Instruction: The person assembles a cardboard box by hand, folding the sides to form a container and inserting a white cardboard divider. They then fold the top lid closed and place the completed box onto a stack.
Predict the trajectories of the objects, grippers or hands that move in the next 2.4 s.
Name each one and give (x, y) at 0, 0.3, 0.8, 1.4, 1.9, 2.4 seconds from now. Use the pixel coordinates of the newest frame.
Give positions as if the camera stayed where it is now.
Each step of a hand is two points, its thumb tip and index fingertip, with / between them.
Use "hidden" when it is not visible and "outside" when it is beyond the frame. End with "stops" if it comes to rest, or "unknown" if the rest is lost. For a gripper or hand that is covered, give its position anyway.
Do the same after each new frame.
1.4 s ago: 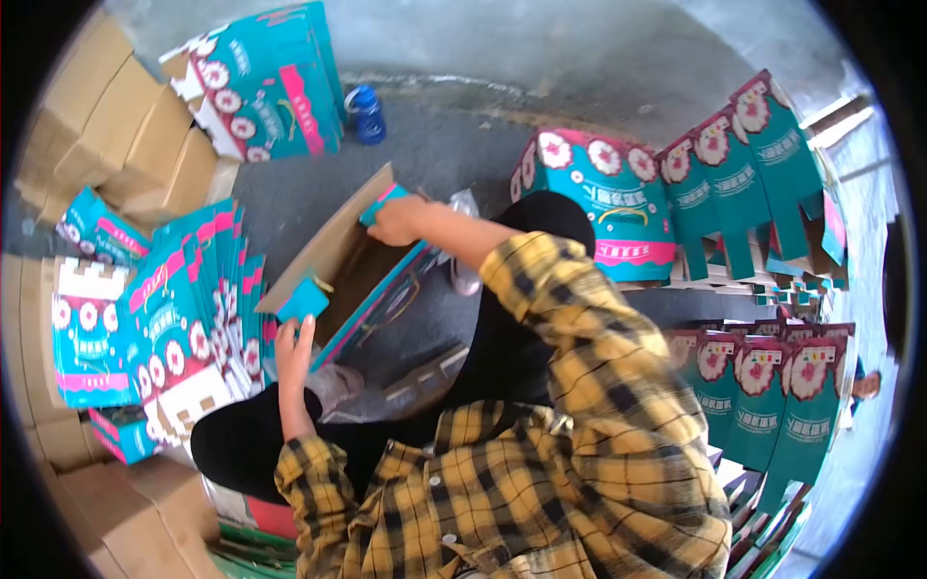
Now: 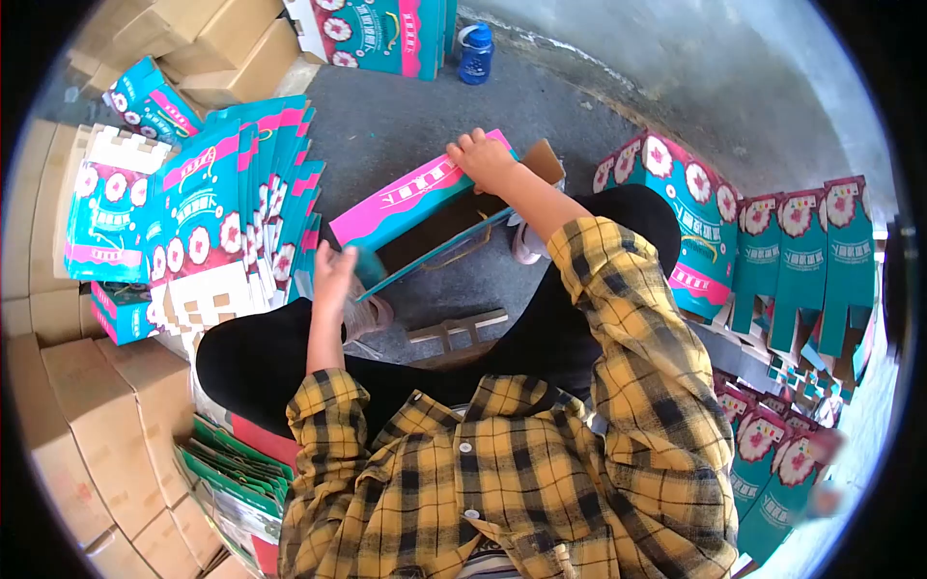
teal and pink cardboard gift box: (435, 217) (432, 217) (436, 217) (453, 148) (727, 219) (708, 221)
left hand: (346, 245)/(332, 240) (384, 265)/(359, 239) (384, 263)/(367, 245) (373, 208)/(343, 183) (678, 241)/(669, 178) (657, 264)/(643, 216)
right hand: (479, 185)/(455, 151) (481, 174)/(474, 142) (507, 184)/(526, 173) (552, 115)/(579, 91) (759, 294)/(773, 283) (724, 312)/(736, 306)

